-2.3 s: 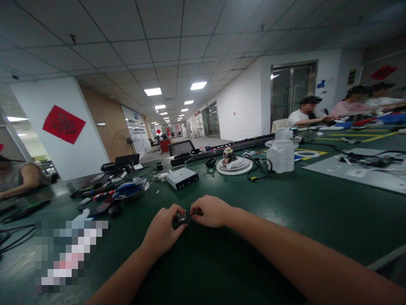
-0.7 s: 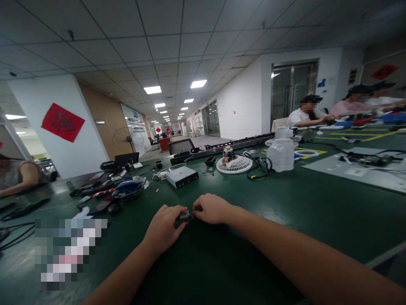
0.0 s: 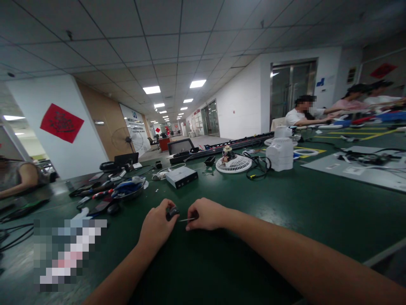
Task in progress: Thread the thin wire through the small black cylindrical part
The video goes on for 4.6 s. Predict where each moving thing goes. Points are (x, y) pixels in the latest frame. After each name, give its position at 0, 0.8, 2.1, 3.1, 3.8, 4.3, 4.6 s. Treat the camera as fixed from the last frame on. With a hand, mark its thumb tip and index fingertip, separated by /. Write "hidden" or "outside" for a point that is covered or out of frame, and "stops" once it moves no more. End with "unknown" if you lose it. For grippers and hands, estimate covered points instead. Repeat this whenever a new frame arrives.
small black cylindrical part: (172, 213) (181, 215) (182, 215) (179, 214) (182, 213) stops
thin wire-like metal tool: (189, 219) (190, 202) (189, 206) (187, 206) (193, 206) stops
small round ring insert: (191, 224) (186, 211) hidden hidden hidden hidden hidden
left hand: (176, 215)/(175, 209) (184, 220)/(178, 222) (182, 222)/(181, 222) (183, 218)/(183, 204) (183, 217)/(187, 207) (184, 219)/(188, 206) (185, 220)/(189, 207)
right hand: (188, 231)/(190, 224) (186, 210)/(186, 208) (185, 217)/(188, 211) (193, 208)/(185, 208) (194, 207)/(191, 208) (196, 210)/(192, 211) (198, 211)/(193, 212)

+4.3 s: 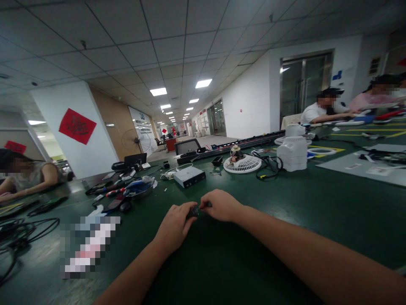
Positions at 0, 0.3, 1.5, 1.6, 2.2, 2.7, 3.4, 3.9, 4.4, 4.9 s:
thin wire-like metal tool: (202, 207) (202, 207) (201, 207) (200, 208) (201, 201) (203, 198) (201, 201) (201, 199) (199, 209) (202, 211)
left hand: (193, 218)/(197, 206) (194, 219)/(198, 207) (191, 217)/(192, 202) (190, 216)/(191, 202) (192, 221)/(194, 206) (194, 220)/(192, 214) (192, 220)/(193, 211) (191, 218)/(192, 210) (190, 219)/(192, 213) (190, 219)/(195, 211)
right hand: (205, 209)/(201, 211) (207, 211)/(202, 211) (198, 210)/(196, 199) (196, 212)/(195, 200) (198, 203)/(196, 203) (198, 207)/(195, 206) (195, 214)/(195, 205) (199, 201)/(196, 201) (202, 211)/(198, 213) (203, 213)/(203, 216)

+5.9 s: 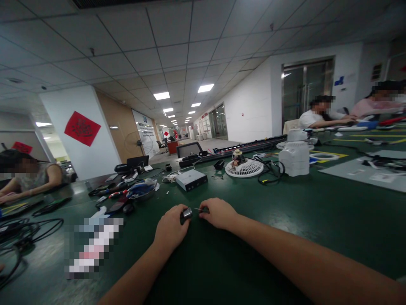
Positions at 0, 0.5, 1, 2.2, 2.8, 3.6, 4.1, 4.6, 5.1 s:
small black cylindrical part: (187, 214) (190, 221) (193, 227) (190, 219) stops
thin wire-like metal tool: (200, 210) (202, 208) (202, 215) (199, 214) (201, 221) (200, 215) (201, 215) (206, 203) (205, 203)
left hand: (188, 219)/(189, 213) (194, 223)/(192, 219) (198, 230)/(196, 223) (196, 223)/(193, 219) (196, 227)/(197, 221) (193, 225)/(196, 216) (195, 225)/(196, 215) (194, 224)/(194, 218) (195, 223)/(192, 216)
right hand: (202, 217)/(202, 214) (197, 218)/(195, 216) (197, 227)/(197, 220) (203, 216)/(202, 219) (203, 222)/(205, 225) (201, 217)/(204, 220) (202, 217)/(204, 220) (201, 210)/(206, 208) (205, 210)/(200, 209)

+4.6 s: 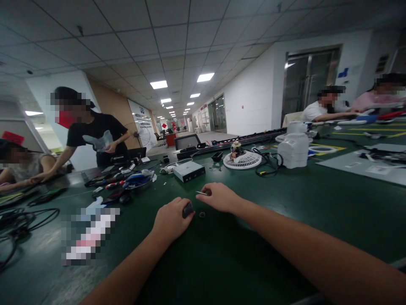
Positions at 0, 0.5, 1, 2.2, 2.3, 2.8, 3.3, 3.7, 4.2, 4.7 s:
thin wire-like metal tool: (203, 193) (201, 193) (200, 191) (197, 198) (199, 195) (199, 203) (201, 207) (201, 207) (200, 205) (199, 203)
small round ring insert: (202, 214) (197, 209) (192, 204) hidden hidden hidden hidden hidden hidden hidden
right hand: (197, 200)/(202, 198) (202, 199)/(197, 199) (196, 207)/(191, 202) (197, 208)/(196, 202) (200, 204)/(198, 200) (203, 206)/(201, 208) (204, 211)/(202, 213) (203, 211)/(201, 214) (201, 208)/(202, 212) (201, 210)/(205, 209)

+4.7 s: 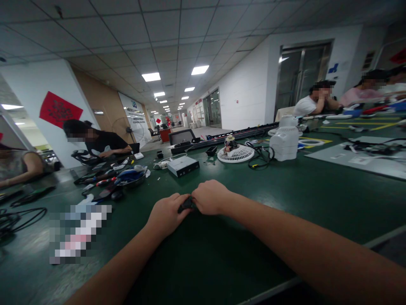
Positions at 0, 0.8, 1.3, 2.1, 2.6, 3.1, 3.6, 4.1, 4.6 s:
small black cylindrical part: (187, 204) (183, 201) (178, 201) (181, 194) (184, 198) stops
thin wire-like metal tool: (193, 197) (192, 195) (193, 203) (196, 186) (193, 190) (194, 185) (193, 194) stops
small round ring insert: hidden (200, 220) (195, 208) (187, 188) hidden hidden hidden hidden hidden
left hand: (188, 209)/(190, 198) (187, 206)/(188, 194) (182, 204)/(181, 195) (183, 198)/(184, 189) (187, 203)/(188, 191) (188, 204)/(189, 192) (188, 203)/(188, 191) (187, 204)/(187, 193) (185, 205)/(189, 195)
right hand: (194, 203)/(199, 203) (194, 199)/(195, 201) (195, 224)/(197, 214) (189, 190)/(188, 187) (189, 197)/(187, 194) (188, 197)/(189, 193) (190, 198)/(186, 196) (189, 197)/(189, 195) (188, 199)/(189, 196)

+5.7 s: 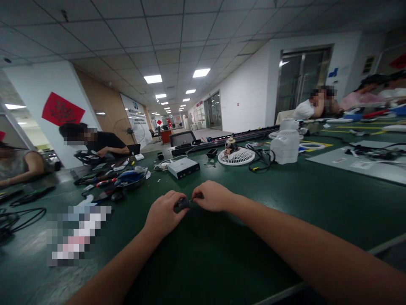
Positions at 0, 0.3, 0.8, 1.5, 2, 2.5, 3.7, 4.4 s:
thin wire-like metal tool: (193, 199) (193, 199) (193, 198) (192, 187) (191, 186) (193, 195) (190, 199) (194, 202)
right hand: (196, 201)/(193, 203) (196, 203)/(193, 204) (194, 200)/(195, 204) (194, 198)/(189, 194) (188, 200)/(188, 195) (188, 203)/(189, 200) (196, 200)/(190, 200) (196, 204)/(192, 206)

